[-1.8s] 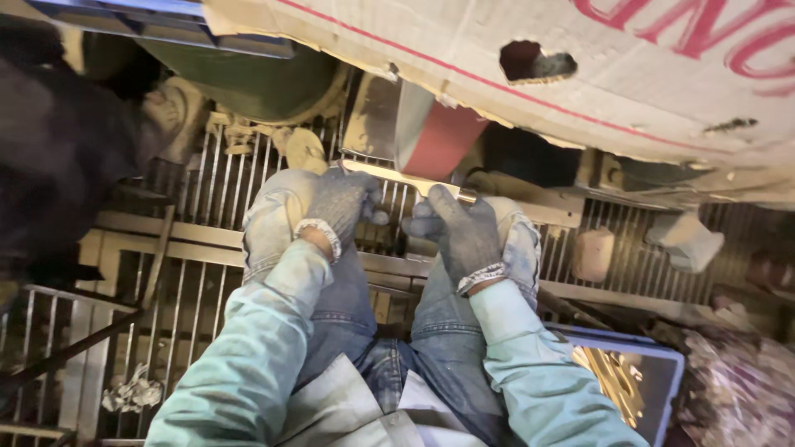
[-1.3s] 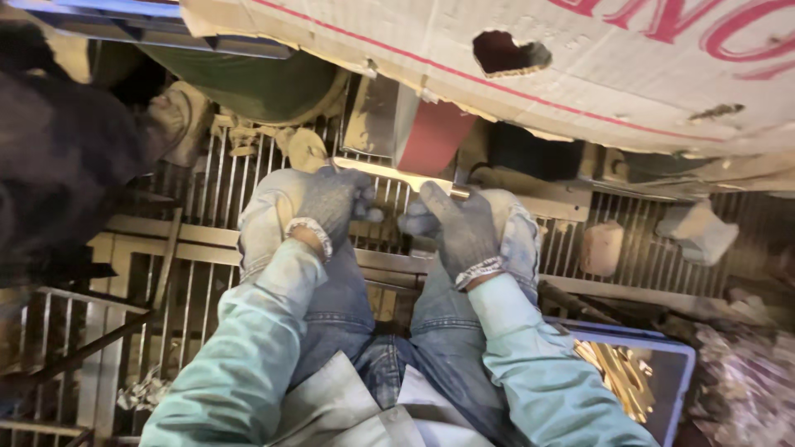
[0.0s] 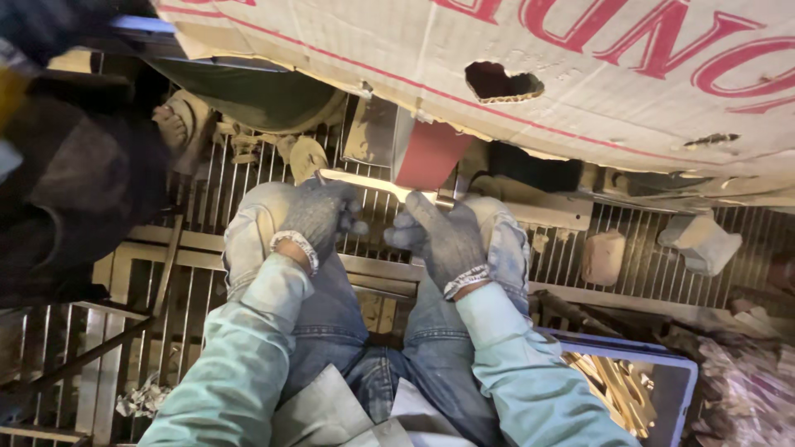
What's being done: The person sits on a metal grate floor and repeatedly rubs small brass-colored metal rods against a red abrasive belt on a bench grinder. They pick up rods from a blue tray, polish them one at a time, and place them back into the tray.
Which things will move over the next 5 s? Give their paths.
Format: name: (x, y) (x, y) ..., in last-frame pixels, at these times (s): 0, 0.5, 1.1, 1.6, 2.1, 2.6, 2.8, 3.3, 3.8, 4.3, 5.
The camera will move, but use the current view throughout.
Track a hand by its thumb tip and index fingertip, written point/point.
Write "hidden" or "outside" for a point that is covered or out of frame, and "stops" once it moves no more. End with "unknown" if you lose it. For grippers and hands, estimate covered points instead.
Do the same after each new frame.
brass handle rod: (385, 187) (464, 214) (442, 292) (350, 250) (167, 50) hidden hidden hidden hidden hidden hidden
brass handle rod: hidden hidden hidden hidden hidden hidden hidden (532, 413) (623, 396) (471, 306) (434, 189)
small whitish cloth pad: hidden hidden (368, 285) (284, 265) (175, 108) (387, 265) (393, 261) (411, 266) (424, 302) (390, 285) hidden
left hand: (351, 191)/(353, 200) (425, 207)/(427, 214) (374, 287)/(395, 276) (261, 224)/(305, 239) (150, 92)/(171, 96) (397, 265)/(397, 269) (393, 261)/(403, 262) (412, 259)/(420, 255) (431, 295)/(440, 298) (402, 264)/(421, 276) (403, 187)/(401, 187)
right hand: (418, 198)/(411, 202) (495, 230)/(482, 233) (452, 311)/(461, 273) (444, 275)/(442, 253) (444, 260)/(438, 240) (529, 294)/(524, 269) (635, 360)/(635, 347) (526, 425)/(542, 416) (658, 418)/(601, 408) (498, 351)/(501, 291) (462, 206)/(469, 193)

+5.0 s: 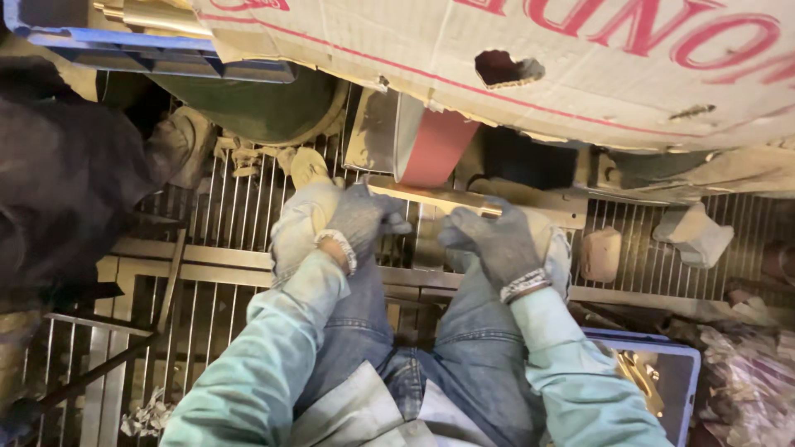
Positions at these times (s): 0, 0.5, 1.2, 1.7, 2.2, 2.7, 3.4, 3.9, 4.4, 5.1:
brass handle rod: (432, 197) (378, 191) (444, 204) (393, 197) (459, 210) (377, 198) (451, 205) (361, 194) (465, 204) (358, 196)
left hand: (402, 197)/(399, 198) (345, 198)/(344, 202) (410, 203)/(404, 202) (364, 202)/(357, 210) (420, 229)/(420, 232) (343, 204)/(341, 214) (417, 205)/(414, 210) (330, 200)/(325, 208) (430, 204)/(429, 210) (327, 200)/(326, 206)
right hand: (460, 212)/(466, 200) (406, 206)/(405, 204) (472, 218)/(471, 212) (421, 211)/(418, 209) (489, 225)/(485, 219) (407, 206)/(401, 211) (476, 222)/(471, 213) (387, 206)/(383, 207) (490, 218)/(486, 213) (386, 204)/(382, 211)

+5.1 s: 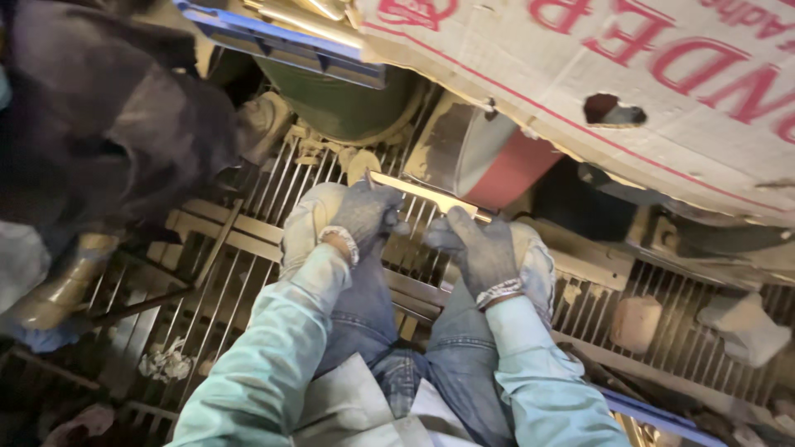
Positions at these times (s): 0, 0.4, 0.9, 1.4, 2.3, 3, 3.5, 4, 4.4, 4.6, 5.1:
brass handle rod: (430, 197) (519, 226) (477, 215) (483, 211) (450, 198) (544, 236) (462, 217) (502, 253) (492, 254) (491, 278) (461, 183)
small whitish cloth pad: hidden hidden hidden hidden hidden hidden hidden (441, 223) (430, 227) (337, 204) hidden
left hand: (400, 195)/(397, 201) (482, 218)/(478, 224) (441, 220)/(442, 223) (452, 204)/(447, 215) (418, 197)/(414, 207) (504, 228)/(499, 232) (422, 228)/(424, 237) (456, 243)/(462, 230) (434, 248)/(441, 230) (354, 222)/(358, 202) (326, 243)/(324, 238)
right hand: (458, 211)/(449, 217) (545, 244)/(537, 241) (506, 230)/(495, 234) (510, 224)/(499, 226) (475, 214)/(465, 227) (570, 249)/(558, 250) (498, 240)/(487, 241) (527, 291)/(524, 253) (526, 291)/(521, 257) (536, 292)/(516, 266) (500, 220)/(482, 202)

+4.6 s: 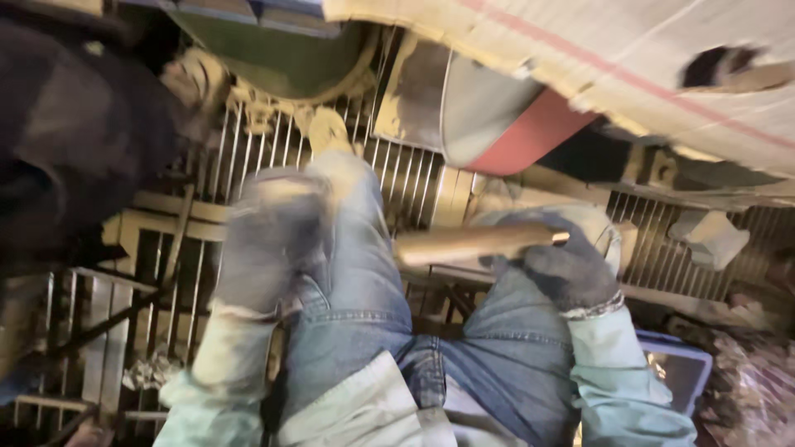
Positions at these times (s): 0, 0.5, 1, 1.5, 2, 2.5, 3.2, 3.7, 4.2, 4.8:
brass handle rod: (479, 243) (435, 139) (439, 177) (464, 250) (481, 266) (450, 239) (472, 235) (525, 246) (516, 207) (438, 178)
small whitish cloth pad: (286, 186) hidden hidden hidden (416, 247) hidden hidden hidden hidden hidden
left hand: (310, 205)/(311, 179) (291, 216)/(288, 209) (257, 198)/(253, 187) (292, 237)/(299, 210) (433, 288)/(429, 267) (405, 251)/(402, 243) (417, 268)/(401, 258) (474, 242)/(474, 241) (469, 197)/(467, 201) (395, 180)/(391, 182)
right hand: (532, 257)/(507, 224) (487, 181)/(463, 156) (501, 171)/(481, 147) (527, 257)/(497, 251) (533, 289)/(517, 250) unknown

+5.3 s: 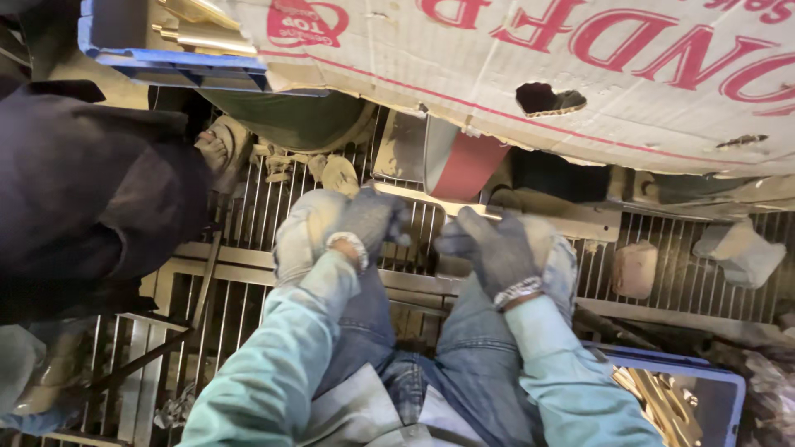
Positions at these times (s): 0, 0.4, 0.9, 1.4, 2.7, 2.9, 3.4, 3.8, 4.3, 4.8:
brass handle rod: (437, 202) (507, 238) (511, 259) (493, 214) (413, 194) (447, 204) (454, 207) (414, 201) (492, 211) (418, 203)
left hand: (401, 212)/(403, 215) (461, 234)/(461, 242) (472, 265)/(472, 244) (455, 210)/(456, 208) (381, 198)/(380, 208) (414, 204)/(411, 212) (419, 210)/(419, 215) (384, 215)/(387, 218) (452, 210)/(454, 216) (391, 210)/(395, 217)
right hand: (468, 211)/(461, 213) (539, 265)/(531, 251) (537, 297)/(539, 259) (519, 230)/(513, 228) (440, 200)/(435, 211) (473, 214)/(473, 222) (484, 215)/(479, 218) (445, 208)/(436, 218) (520, 224)/(512, 223) (446, 214)/(440, 211)

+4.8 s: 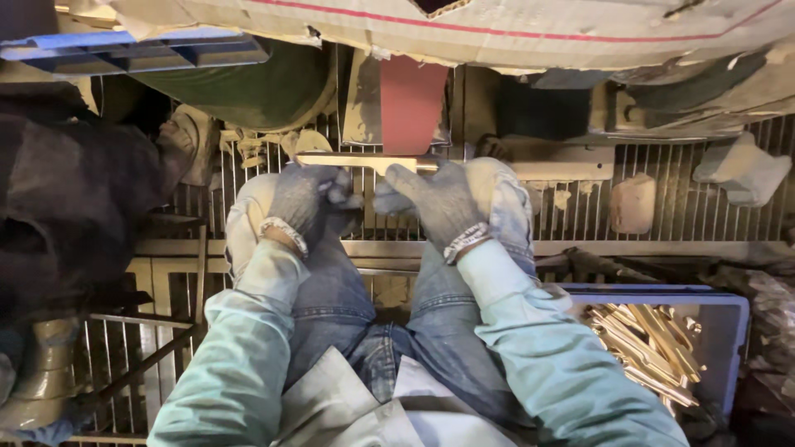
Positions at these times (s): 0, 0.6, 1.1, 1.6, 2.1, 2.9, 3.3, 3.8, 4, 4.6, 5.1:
brass handle rod: (366, 163) (442, 222) (355, 205) hidden hidden hidden hidden hidden hidden hidden hidden
brass handle rod: hidden hidden hidden hidden hidden hidden (655, 360) (422, 314) (412, 266) (448, 157) (364, 146)
small whitish cloth pad: hidden (376, 201) (289, 216) (345, 221) (396, 227) (408, 241) (422, 248) hidden hidden hidden hidden
left hand: (341, 175)/(347, 182) (393, 229)/(401, 217) (261, 176)/(296, 201) (138, 80)/(168, 87) (397, 234)/(403, 234) (419, 255)/(422, 246) (427, 248)/(435, 242) (362, 239)/(391, 254) (342, 225)/(356, 254) (410, 161)/(412, 158) (331, 154)/(330, 150)
right hand: (394, 169)/(392, 168) (470, 253)/(474, 212) (426, 244)/(426, 212) (435, 243)/(434, 229) (599, 275)/(613, 257) (640, 372)/(654, 368) (662, 368)/(639, 351) (441, 317)/(405, 318) (471, 299)/(446, 251) (476, 175)/(481, 155) (390, 158)/(397, 151)

